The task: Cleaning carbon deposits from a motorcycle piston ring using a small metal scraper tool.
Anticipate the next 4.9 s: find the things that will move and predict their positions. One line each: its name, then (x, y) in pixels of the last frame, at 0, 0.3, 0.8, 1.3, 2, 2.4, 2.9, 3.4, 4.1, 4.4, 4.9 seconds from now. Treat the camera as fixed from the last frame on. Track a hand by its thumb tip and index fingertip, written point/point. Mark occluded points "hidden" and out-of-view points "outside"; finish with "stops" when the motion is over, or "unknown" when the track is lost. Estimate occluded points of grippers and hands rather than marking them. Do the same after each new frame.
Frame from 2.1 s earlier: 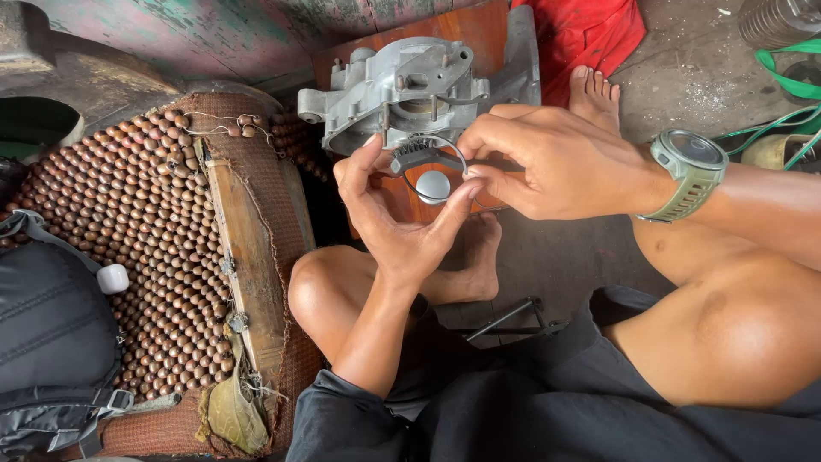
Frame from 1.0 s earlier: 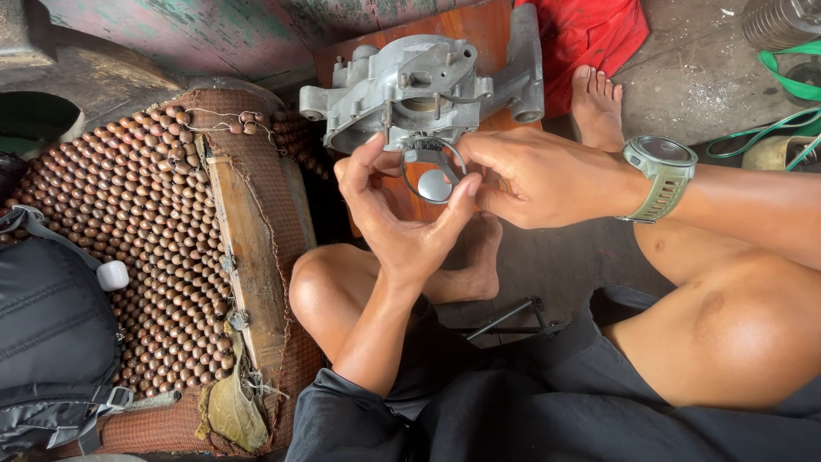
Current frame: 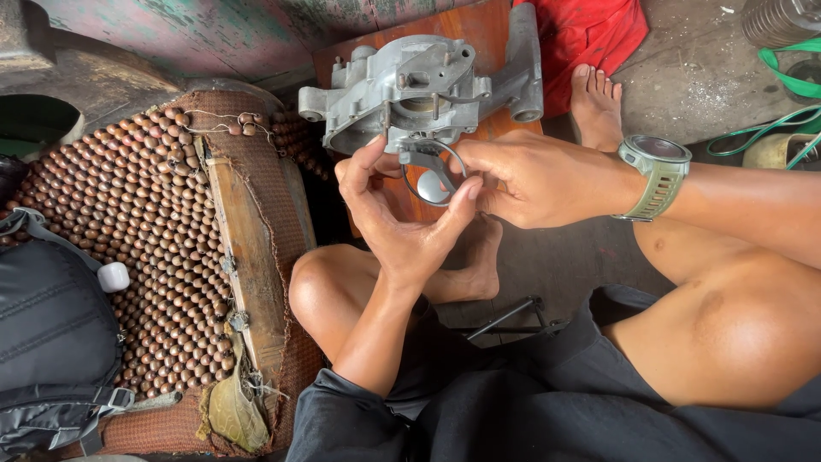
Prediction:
right hand: (469, 193)/(471, 189) (472, 191)/(472, 192) (455, 201)/(473, 190) (455, 206)/(460, 189) (455, 207)/(473, 194) (452, 206)/(473, 197) (451, 206)/(455, 193) (448, 201)/(459, 193) (447, 208)/(456, 196) (450, 206)/(448, 195) (450, 202)/(487, 191)

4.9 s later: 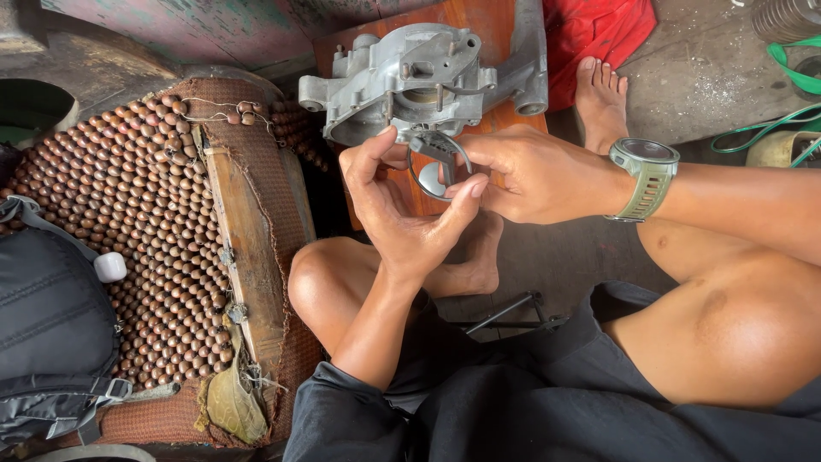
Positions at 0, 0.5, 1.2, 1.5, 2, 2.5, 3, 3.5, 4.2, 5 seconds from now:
thin metal piston ring: (440, 167) (442, 159) (442, 154) (443, 155) (448, 162) (448, 164) (450, 165) (452, 166) (458, 171) (460, 172)
small dark wire brush: (444, 155) (440, 154) (438, 154) (441, 155) (444, 165) (443, 148) (445, 158) (447, 166) (454, 169) (457, 163)
left hand: (475, 179)/(389, 134) (478, 178)/(383, 132) (477, 183)/(376, 135) (480, 182)/(377, 132) (484, 191)/(382, 130) (478, 189)/(376, 129) (482, 188)/(379, 131) (483, 192)/(385, 131) (488, 200)/(395, 136) (489, 204)/(400, 138)
right hand: (453, 195)/(491, 184) (469, 191)/(471, 186) (474, 183)/(493, 189) (475, 181)/(491, 194) (474, 188)/(494, 190) (482, 156)/(487, 168) (490, 156)/(493, 169) (497, 157)/(474, 156) (501, 158)/(491, 159) (494, 147)/(476, 136)

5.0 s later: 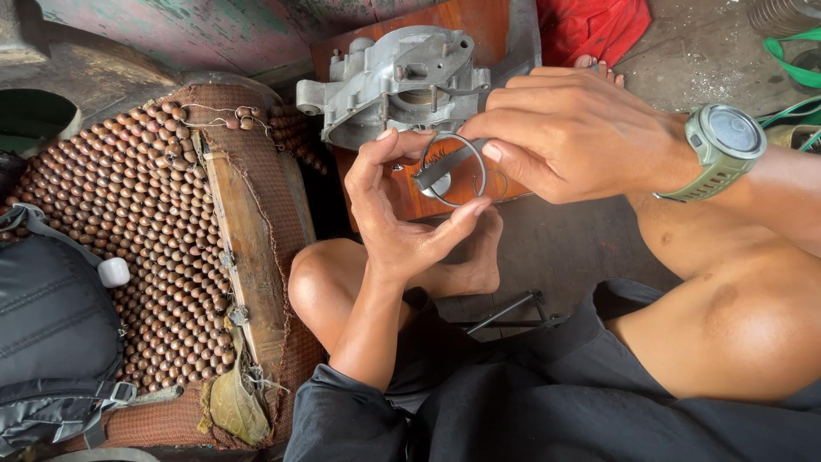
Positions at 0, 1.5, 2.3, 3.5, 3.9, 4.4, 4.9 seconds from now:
small dark wire brush: (450, 162) (455, 184) (452, 168) (455, 174) stops
left hand: (483, 201)/(392, 137) (484, 208)/(391, 139) (472, 199)/(390, 139) (462, 200)/(399, 147) stops
right hand: (486, 145)/(469, 135) (489, 148)/(496, 158) (487, 134)/(481, 135) (486, 143)/(483, 142) stops

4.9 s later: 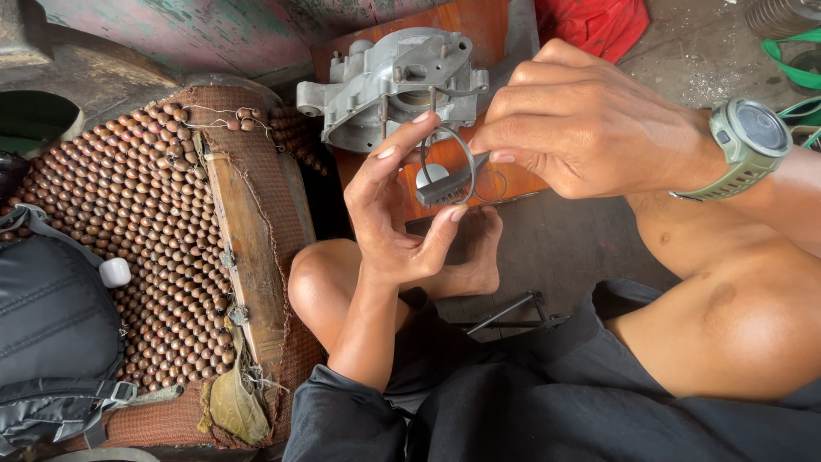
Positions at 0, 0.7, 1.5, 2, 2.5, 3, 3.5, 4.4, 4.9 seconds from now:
thin metal piston ring: (448, 166) (448, 166) (452, 171) (451, 172) (457, 175) (453, 179) (451, 183) stops
small dark wire brush: (454, 180) (454, 177) (454, 179) (464, 185) (465, 188) (456, 186) (458, 200) (454, 190) (458, 205)
left hand: (455, 205)/(398, 155) (454, 208)/(393, 156) (459, 210)/(396, 158) (458, 212)/(394, 157) (462, 219)/(398, 158) (461, 225)/(395, 163) (463, 229)/(395, 163) (461, 234)/(393, 164) (463, 241)/(392, 163)
right hand: (488, 154)/(478, 147) (488, 155)/(476, 147) (487, 158)/(478, 152) (496, 160)/(483, 149) (502, 160)/(486, 155) (490, 169)/(483, 163) (492, 176)/(479, 173) (490, 178)/(481, 171) (496, 185)/(486, 181)

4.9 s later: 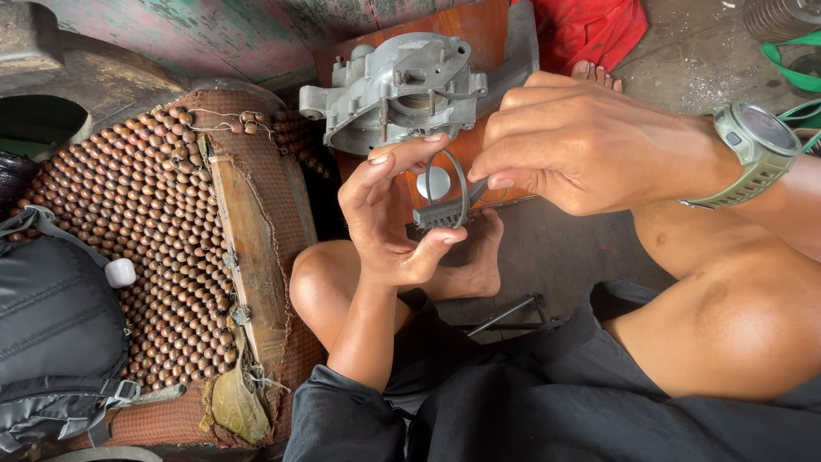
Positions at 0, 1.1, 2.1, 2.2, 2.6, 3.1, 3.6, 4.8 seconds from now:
left hand: (458, 240)/(389, 164) (468, 244)/(443, 157) (461, 246)/(439, 156) (454, 240)/(434, 155) (443, 227)/(459, 160) (455, 230)/(456, 160) (461, 222)/(456, 155) (458, 222)/(456, 153)
right hand: (490, 185)/(482, 181) (489, 188)/(482, 183) (489, 180)/(477, 171) (488, 179)/(479, 169) (490, 172)/(481, 159) (493, 171)/(479, 162) (496, 179)/(479, 168) (494, 182)/(480, 170)

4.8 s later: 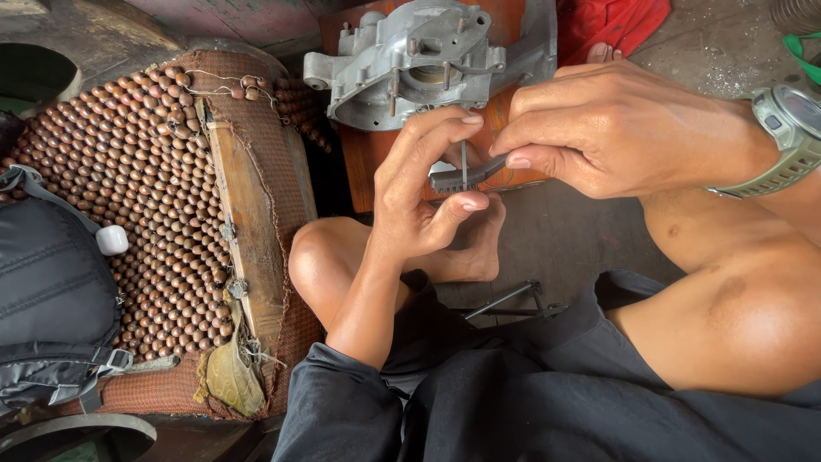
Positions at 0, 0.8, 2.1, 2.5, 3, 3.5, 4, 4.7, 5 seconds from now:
small dark wire brush: (471, 175) (474, 174) (474, 164) (474, 162) (474, 170) (474, 164) (470, 148) (471, 139) (470, 141)
left hand: (478, 200)/(477, 126) (484, 203)/(481, 126) (478, 200)/(474, 125) (476, 203)/(473, 125) (479, 204)/(475, 127) (497, 215)/(459, 110) (498, 209)/(459, 117) (497, 206)/(453, 113) (505, 207)/(456, 116)
right hand: (514, 160)/(499, 146) (514, 163)/(499, 149) (521, 144)/(510, 141) (521, 142)/(506, 137) (517, 152)/(504, 150) (510, 150)/(503, 134) (508, 148)/(501, 122) stops

